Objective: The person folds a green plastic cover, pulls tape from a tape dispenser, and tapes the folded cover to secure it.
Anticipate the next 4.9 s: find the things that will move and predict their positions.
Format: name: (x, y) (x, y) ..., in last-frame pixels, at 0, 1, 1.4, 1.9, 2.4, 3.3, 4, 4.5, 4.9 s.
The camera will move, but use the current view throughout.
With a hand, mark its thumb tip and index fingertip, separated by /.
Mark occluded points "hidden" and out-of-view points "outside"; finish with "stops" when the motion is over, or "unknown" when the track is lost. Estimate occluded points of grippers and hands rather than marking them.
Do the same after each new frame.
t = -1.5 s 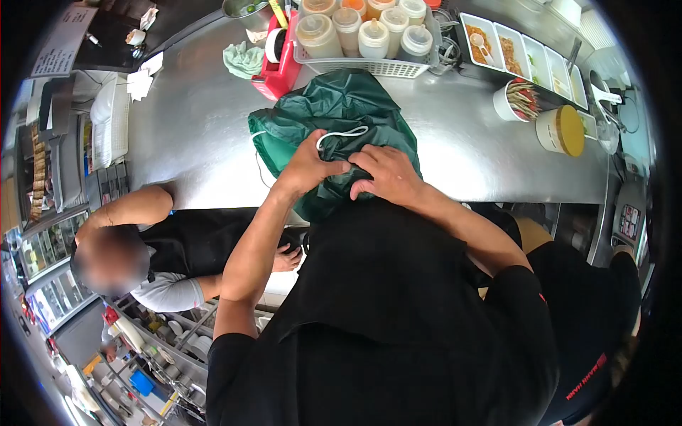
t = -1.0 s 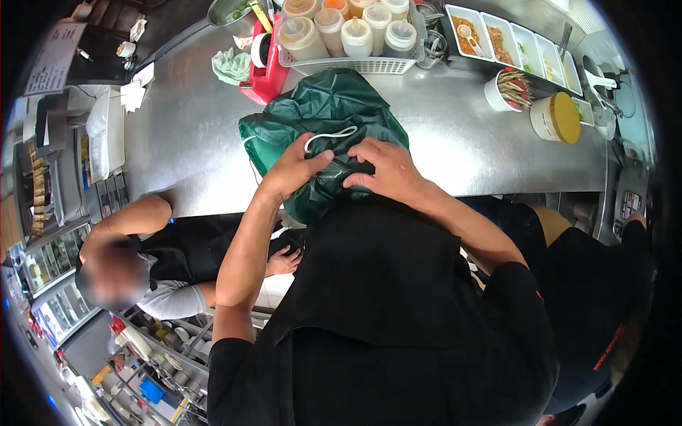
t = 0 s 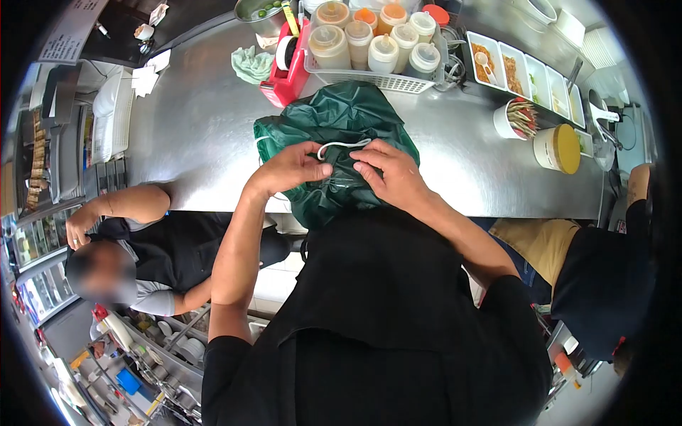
green plastic cover with white cord: (337, 144) (335, 169) (337, 171) (330, 156) (334, 148) (343, 144) (323, 162) (327, 153) (308, 141)
left hand: (331, 166)/(329, 152) (317, 179)/(307, 181) (319, 172)/(308, 182) (317, 171)/(305, 182) (318, 171)/(307, 181) (329, 167)/(321, 177) (311, 139)/(318, 140) (317, 149)/(325, 152) (311, 158)/(317, 159)
right hand: (359, 166)/(354, 154) (325, 167)/(318, 158) (323, 167)/(315, 158) (334, 153)/(333, 143) (325, 184)/(330, 169) (375, 175)/(385, 168) (355, 139)/(356, 137) (355, 147)/(356, 144) (329, 152)/(330, 130)

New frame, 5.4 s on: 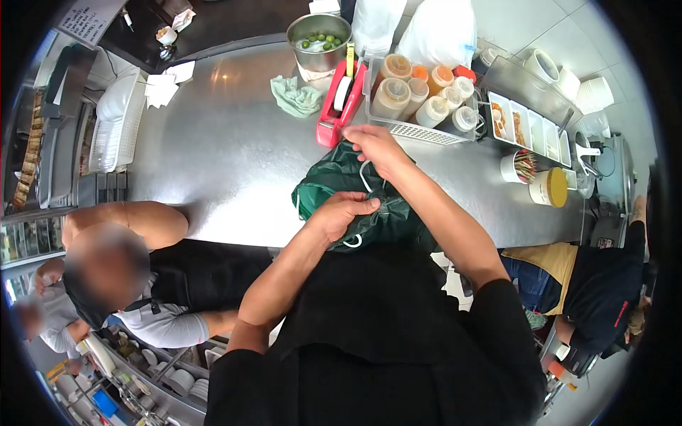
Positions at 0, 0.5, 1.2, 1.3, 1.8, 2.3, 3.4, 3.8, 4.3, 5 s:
green plastic cover with white cord: (357, 186) (341, 184) (338, 182) (340, 182) (372, 187) (368, 183) (372, 182) (362, 180) (331, 182) (330, 184)
clear tape strip: hidden (328, 121) (329, 126) (336, 135) (383, 201) (376, 208) (378, 205) hidden hidden hidden
left hand: (377, 198)/(379, 199) (376, 197)/(378, 198) (376, 195)/(378, 196) (375, 195)/(377, 196) (374, 192)/(376, 200) (368, 191)/(373, 201) (373, 196)/(370, 213) (378, 195)/(367, 212) (377, 193)/(359, 212) (376, 199)/(376, 201)
right hand: (344, 128)/(345, 131) (319, 124)/(323, 126) (324, 130)/(332, 134) (333, 135)/(341, 139) (397, 196)/(394, 197) (386, 206)/(398, 181) (386, 213)/(405, 196) (397, 180)/(401, 174) (325, 106)/(330, 114) (318, 121)/(321, 128)

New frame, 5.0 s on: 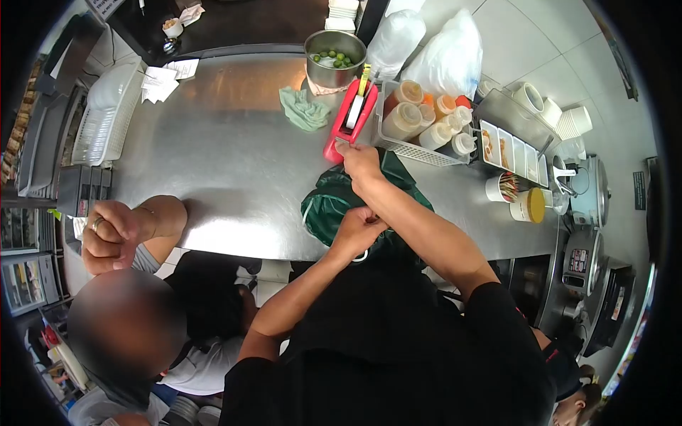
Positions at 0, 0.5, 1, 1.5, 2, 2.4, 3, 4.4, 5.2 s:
green plastic cover with white cord: (346, 200) (347, 198) (380, 204) (378, 205) (376, 202) (372, 202) (377, 202) (372, 203) (385, 209)
clear tape strip: (345, 138) (345, 142) (392, 210) (383, 215) (384, 220) (381, 222) (382, 222) (381, 228) hidden
left hand: (390, 216)/(389, 218) (388, 216)/(388, 216) (380, 200)/(380, 219) (379, 210)/(377, 223) (378, 218)/(380, 222) (377, 226)/(382, 227) (384, 228)/(380, 231) (379, 229)/(377, 229) (389, 224)/(385, 232)
right hand: (336, 139)/(337, 146) (340, 147)/(346, 153) (398, 208)/(396, 209) (390, 219)/(390, 219) (391, 221)/(392, 221) (387, 221)/(389, 216) (394, 226)/(398, 221) (388, 224)/(392, 217) (396, 213)/(395, 206)

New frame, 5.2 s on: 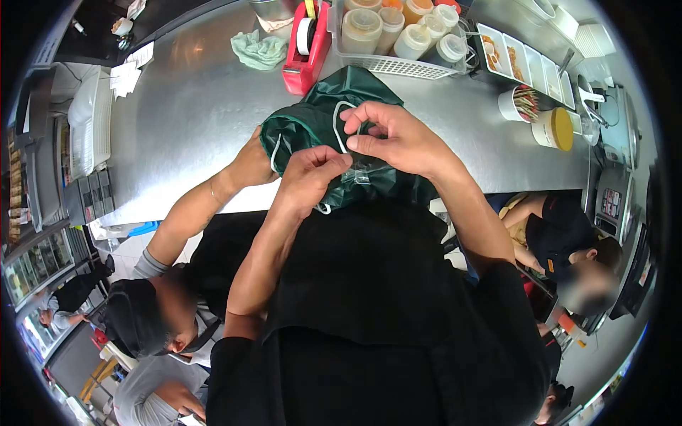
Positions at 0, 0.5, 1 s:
left hand: (350, 156)/(347, 167) (354, 160)/(347, 169) (332, 140)/(339, 165)
right hand: (351, 142)/(351, 133) (366, 126)/(368, 115) (381, 135)/(382, 130)

